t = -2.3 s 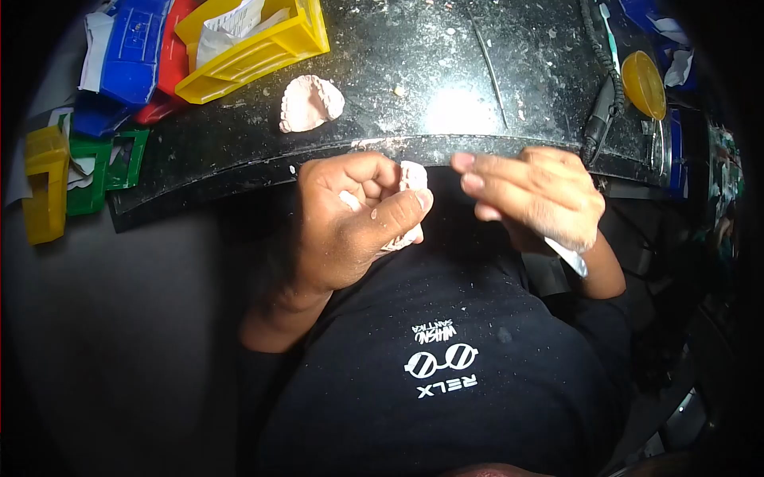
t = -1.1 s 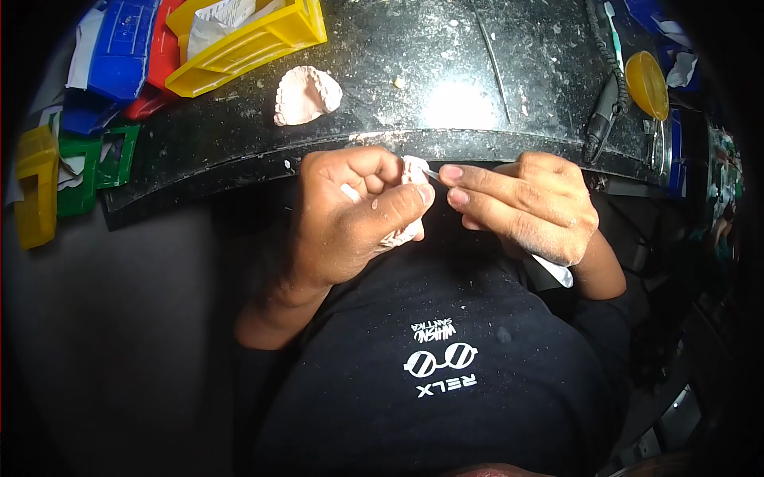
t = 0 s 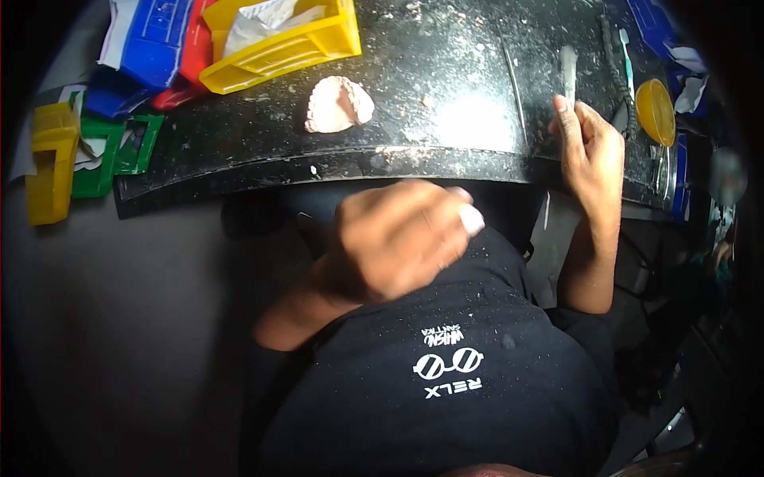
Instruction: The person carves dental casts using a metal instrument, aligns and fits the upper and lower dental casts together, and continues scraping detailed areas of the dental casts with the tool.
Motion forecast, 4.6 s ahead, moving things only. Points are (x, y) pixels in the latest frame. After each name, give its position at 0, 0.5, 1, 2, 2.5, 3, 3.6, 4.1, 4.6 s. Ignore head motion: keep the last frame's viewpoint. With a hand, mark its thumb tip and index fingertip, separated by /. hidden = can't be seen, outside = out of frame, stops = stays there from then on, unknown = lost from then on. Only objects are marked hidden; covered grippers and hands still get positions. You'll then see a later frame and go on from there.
lower dental cast: (470, 219) (462, 222) (448, 225) (507, 151) (500, 145) stops
upper dental cast: (338, 105) (338, 105) (338, 105) (330, 106) (371, 152) (429, 188) (435, 172) (440, 159) (448, 153)
metal carving scalpel: (568, 86) (562, 111) (562, 111) (562, 111) (564, 119) (585, 197) (570, 188) (551, 174) (543, 178)
left hand: (464, 220)/(459, 211) (467, 226)/(477, 193) (460, 239)/(481, 208) (323, 100)/(312, 92) (375, 148)/(360, 96) (461, 166)/(439, 132) (471, 197)/(426, 138) (472, 169)/(426, 141) (469, 155)/(432, 137)
right hand: (557, 103)/(564, 133) (473, 243)/(454, 185) (461, 260)/(446, 209) (513, 165)/(525, 129) (574, 155)/(579, 145) (569, 195)/(565, 182) (552, 177)/(530, 166) (534, 159)/(510, 144) (533, 158)/(508, 143)

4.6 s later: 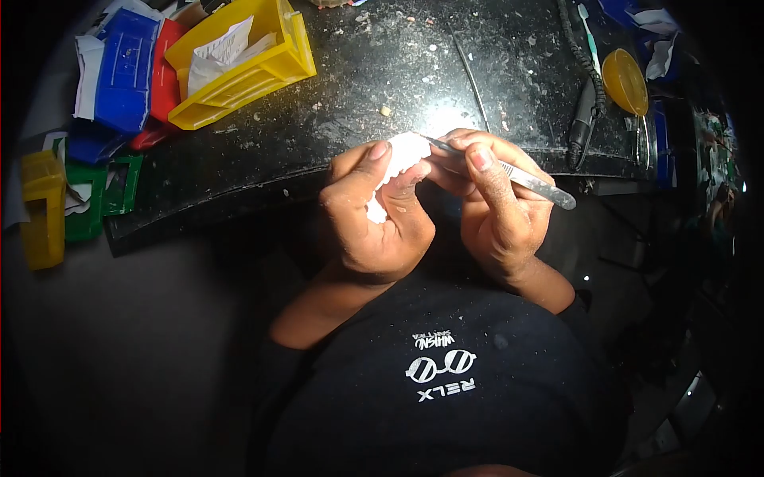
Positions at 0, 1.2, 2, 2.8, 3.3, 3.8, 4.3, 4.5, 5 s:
upper dental cast: (399, 161) (386, 209) (388, 221) (392, 220) (391, 221) (397, 208) (399, 200) (404, 194) (409, 183)
metal carving scalpel: (501, 169) (524, 208) (521, 218) (510, 170) (504, 169) (501, 160) (506, 166) (507, 165) (505, 177)
left hand: (419, 160)/(377, 149) (409, 183)/(431, 177) (366, 149)/(413, 189) (378, 159)/(417, 190) (377, 157)/(421, 187) (367, 149)/(419, 167) (379, 170)/(404, 165) (389, 176)/(403, 165) (384, 166)/(407, 156)
right hand: (485, 151)/(458, 141) (496, 224)/(481, 189) (480, 227)/(469, 194) (490, 168)/(464, 169) (480, 170)/(457, 172) (490, 157)/(463, 159) (493, 157)/(466, 158) (486, 158)/(464, 160) (480, 166)/(460, 160)

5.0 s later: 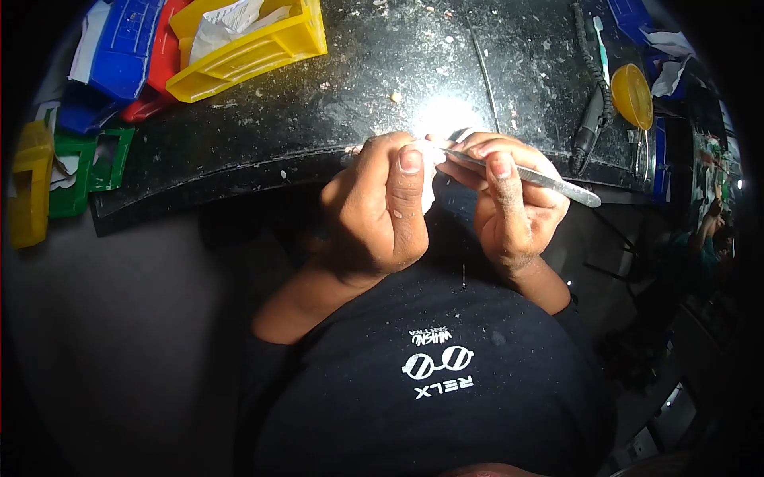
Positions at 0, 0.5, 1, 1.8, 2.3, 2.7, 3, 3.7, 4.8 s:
upper dental cast: (427, 171) (431, 174) (426, 161) (423, 150) (434, 160) (429, 167) (424, 157) (429, 154) (414, 145)
metal carving scalpel: (523, 174) (518, 177) (533, 151) (527, 167) (539, 150) (534, 148) (533, 154) (524, 152) (535, 129)
left hand: (405, 150)/(423, 144) (402, 145)/(432, 141) (434, 169)/(423, 144) (431, 151)/(422, 134) (449, 173)/(428, 138) (449, 185)/(426, 148) (440, 168)/(423, 138) (410, 136)/(418, 122) (388, 119)/(401, 116)
right hand: (500, 161)/(480, 152) (499, 159)/(481, 148) (510, 145)/(489, 143) (502, 153)/(483, 142) (517, 142)/(493, 141) (506, 148)/(486, 146) (505, 145)/(482, 142) (505, 137)/(485, 127) (541, 113)/(514, 114)

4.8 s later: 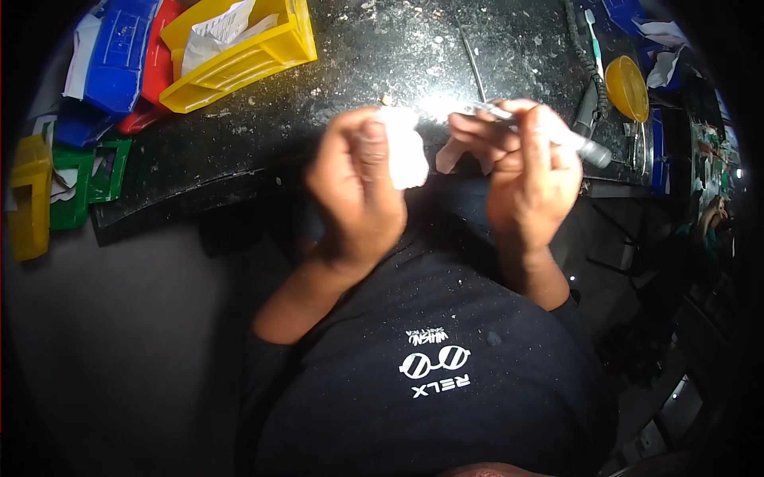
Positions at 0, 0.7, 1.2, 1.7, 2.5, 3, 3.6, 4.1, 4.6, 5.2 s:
lower dental cast: (454, 154) (457, 150) (423, 219) (390, 198) (382, 177) (391, 142) (429, 141) (437, 173) (467, 166) (437, 165)
upper dental cast: (402, 148) (266, 116) (362, 172) (369, 177) (364, 168) (359, 137) (408, 142) (411, 171) (435, 174) (417, 176)
metal carving scalpel: (525, 126) (519, 96) stops
left hand: (375, 123)/(389, 120) (229, 119)/(270, 58) (262, 161)/(401, 113) (283, 162)/(405, 120) (315, 161)/(387, 128) (363, 176)/(340, 66) (429, 195)/(396, 72) (431, 208)/(426, 96) (431, 198)/(430, 93) (419, 198)/(445, 99)
right hand: (530, 110)/(502, 112) (437, 173)/(478, 127) (423, 255)/(440, 159) (393, 236)/(410, 145) (382, 231)/(408, 122) (392, 190)/(401, 147) (428, 193)/(468, 82) (438, 206)/(444, 139) (454, 234)/(501, 150) (446, 228)/(477, 152)

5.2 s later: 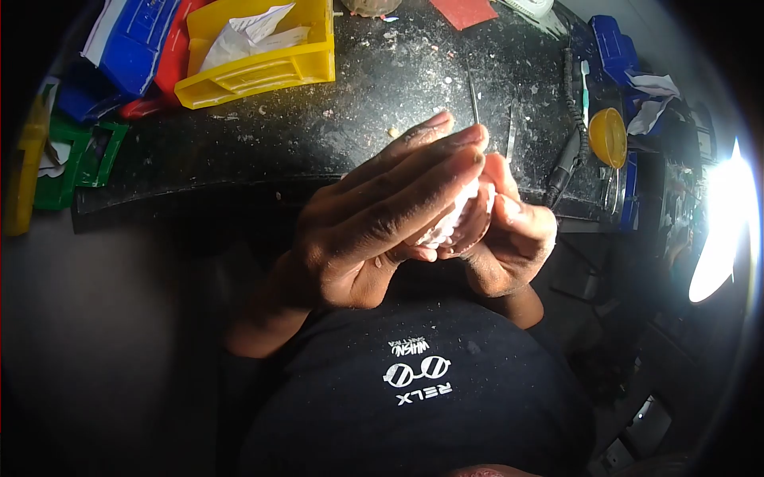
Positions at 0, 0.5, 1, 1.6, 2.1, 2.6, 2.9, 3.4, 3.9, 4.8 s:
lower dental cast: (474, 217) (473, 213) (506, 193) (520, 211) (544, 254) (542, 334) (550, 377) (500, 265) (500, 252) (499, 384)
upper dental cast: (446, 219) (446, 212) (478, 180) (510, 201) (556, 276) (551, 382) (540, 392) (500, 268) (493, 253) (484, 375)
left hand: (441, 236)/(483, 164) (441, 259)/(469, 151) (460, 335)/(463, 81) (430, 366)/(493, 87) (468, 415)/(538, 130) (531, 457)/(563, 265) (509, 442)/(552, 341) (506, 307)/(499, 213) (492, 299)/(503, 170) (497, 368)/(522, 367)
right hand: (449, 260)/(490, 203) (479, 232)/(487, 148) (470, 289)/(538, 141) (469, 308)/(561, 168) (487, 338)/(594, 219) (494, 377)/(581, 300) (513, 414)/(584, 338) (505, 287)/(514, 230) (528, 239)/(491, 235) (484, 390)/(528, 379)

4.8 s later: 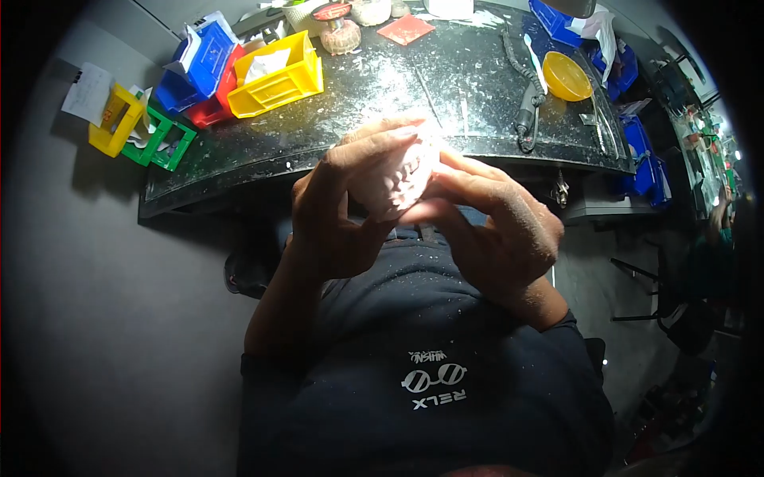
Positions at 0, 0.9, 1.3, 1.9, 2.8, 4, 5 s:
lower dental cast: (412, 185) (383, 220) (380, 179) (399, 189) (387, 173) (397, 156) (438, 147)
upper dental cast: (387, 173) (377, 195) (380, 147) (398, 166) (384, 153) (384, 166) (420, 136)
left hand: (432, 203)/(402, 130) (381, 260)/(377, 163) (388, 213)/(369, 139) (363, 149)/(394, 165) (362, 136)/(394, 150) (354, 144)/(393, 146) (425, 153)/(411, 105)
right hand: (410, 213)/(443, 169) (394, 227)/(389, 171) (423, 175)/(411, 147) (428, 132)/(392, 148) (404, 130)/(385, 142) (406, 152)/(394, 128) (448, 178)/(441, 133)

